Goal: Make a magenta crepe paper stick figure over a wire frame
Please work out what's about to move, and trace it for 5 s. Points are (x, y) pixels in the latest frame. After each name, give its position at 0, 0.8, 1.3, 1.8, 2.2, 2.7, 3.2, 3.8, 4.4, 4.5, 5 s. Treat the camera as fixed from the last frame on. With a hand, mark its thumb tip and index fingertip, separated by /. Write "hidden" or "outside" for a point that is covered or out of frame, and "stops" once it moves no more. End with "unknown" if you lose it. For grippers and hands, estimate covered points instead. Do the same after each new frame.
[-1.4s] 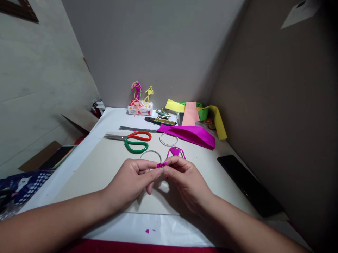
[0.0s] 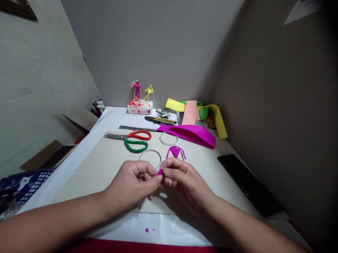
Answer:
left hand: (164, 178)/(159, 185) (162, 176)/(154, 182) (162, 173)/(155, 181) (157, 172)/(153, 179) (162, 173)/(158, 180) (162, 167)/(150, 178) (161, 175)/(160, 185) (158, 174)/(155, 178) (163, 174)/(158, 180) (164, 174)/(158, 181) (162, 171)/(159, 179)
right hand: (162, 171)/(162, 172) (161, 175)/(160, 170) (163, 172)/(160, 172) (168, 180)/(156, 177) (169, 178)/(157, 180) (159, 173)/(159, 160) (162, 174)/(160, 172) (172, 174)/(158, 172) (168, 176)/(161, 174) (168, 174)/(162, 177) (163, 171)/(163, 165)

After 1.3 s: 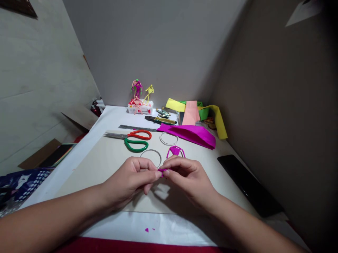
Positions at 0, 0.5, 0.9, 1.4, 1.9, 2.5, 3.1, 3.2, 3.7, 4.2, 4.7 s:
right hand: (164, 172)/(161, 172) (169, 179)/(158, 176) (170, 178)/(158, 180) (161, 173)/(160, 160) (163, 174)/(161, 172) (173, 174)/(160, 172) (169, 175)/(163, 173) (169, 174)/(164, 176) (164, 171)/(164, 164) (160, 175)/(162, 171) (168, 177)/(158, 174)

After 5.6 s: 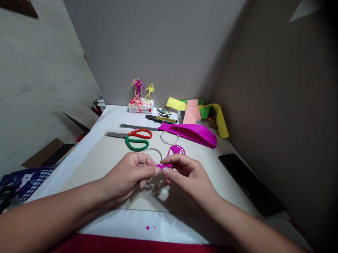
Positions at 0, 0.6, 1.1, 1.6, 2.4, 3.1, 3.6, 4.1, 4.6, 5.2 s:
small magenta crepe paper piece: (164, 167) (163, 165) (163, 164) (159, 170) (161, 172) (165, 173) (164, 168) (163, 166) (159, 170) (165, 170)
left hand: (163, 170)/(156, 175) (161, 170)/(153, 177) (159, 168)/(152, 175) (160, 170)/(151, 178) (160, 171)/(153, 178) (164, 181)/(160, 182) (163, 172)/(157, 178) (163, 172)/(162, 180) (158, 174)/(158, 184) (160, 173)/(156, 185)
right hand: (162, 170)/(162, 163) (169, 160)/(170, 164) (163, 173)/(162, 159) (173, 174)/(160, 171) (171, 176)/(162, 177) (161, 177)/(166, 174) (166, 164)/(166, 160) (162, 168)/(165, 171) (171, 171)/(160, 170) (164, 173)/(166, 172)

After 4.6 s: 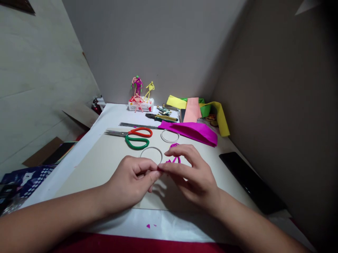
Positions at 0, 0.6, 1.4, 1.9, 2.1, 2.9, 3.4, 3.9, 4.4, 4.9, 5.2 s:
small magenta crepe paper piece: (160, 169) (166, 169) (162, 168) (165, 168) (165, 169) (166, 168) (164, 168) (165, 165) (155, 153) hidden hidden
left hand: (159, 173)/(159, 183) (161, 172)/(157, 184) (164, 166)/(160, 178) (165, 169)/(164, 180) (165, 170)/(162, 183) (165, 168)/(166, 177) (166, 168)/(158, 176) (166, 168)/(166, 171) (157, 153)/(156, 163) (136, 137)/(136, 142) (144, 149)/(152, 152)
right hand: (173, 170)/(162, 169) (166, 172)/(168, 171) (169, 172)/(164, 172) (167, 170)/(167, 172) (169, 169)/(163, 165) (166, 171)/(165, 168) (165, 170)/(164, 165) (167, 165)/(168, 166) (173, 157)/(168, 156) (161, 171)/(156, 174) (166, 167)/(159, 169)

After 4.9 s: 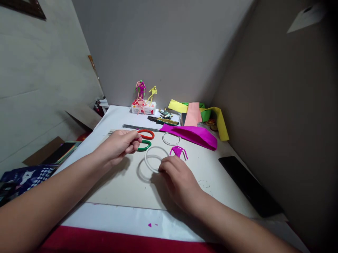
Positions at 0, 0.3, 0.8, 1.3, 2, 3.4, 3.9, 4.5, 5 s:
thin white tape roll: (156, 160) (160, 153) (166, 161) (160, 157) (174, 164) (160, 156) (157, 155) (161, 154) (159, 163)
left hand: (142, 138)/(142, 143) (149, 150)/(156, 152) (160, 176)/(161, 185) (156, 177)/(151, 183) (159, 181)/(156, 186) (157, 176)/(154, 183) (157, 176)/(152, 182) (156, 177)/(151, 181) (164, 179)/(165, 187)
right hand: (164, 171)/(159, 174) (169, 167)/(163, 168) (173, 168)/(172, 150) (171, 170)/(167, 167) (171, 172)/(164, 165) (169, 170)/(166, 164) (171, 171)/(166, 167) (172, 171)/(168, 167) (173, 169)/(167, 171)

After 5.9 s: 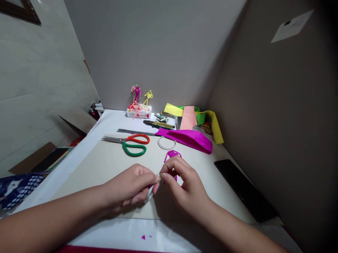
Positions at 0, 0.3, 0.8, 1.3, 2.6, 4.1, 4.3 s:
small magenta crepe paper piece: (151, 186) (150, 184) (149, 186) hidden (157, 175) (159, 175) (159, 175)
thin white tape roll: (154, 188) (150, 191) (152, 197) (155, 196) (153, 173) stops
left hand: (156, 179)/(154, 194) (157, 178)/(154, 194) (155, 181)/(152, 193) (155, 186)/(150, 201) (158, 166)/(155, 155) (161, 177)/(165, 180) (162, 178)/(166, 181)
right hand: (165, 173)/(164, 179) (165, 172)/(165, 179) (165, 173)/(164, 181) (164, 179)/(162, 184) (154, 180)/(167, 168) (164, 172)/(174, 162) (164, 173)/(172, 165)

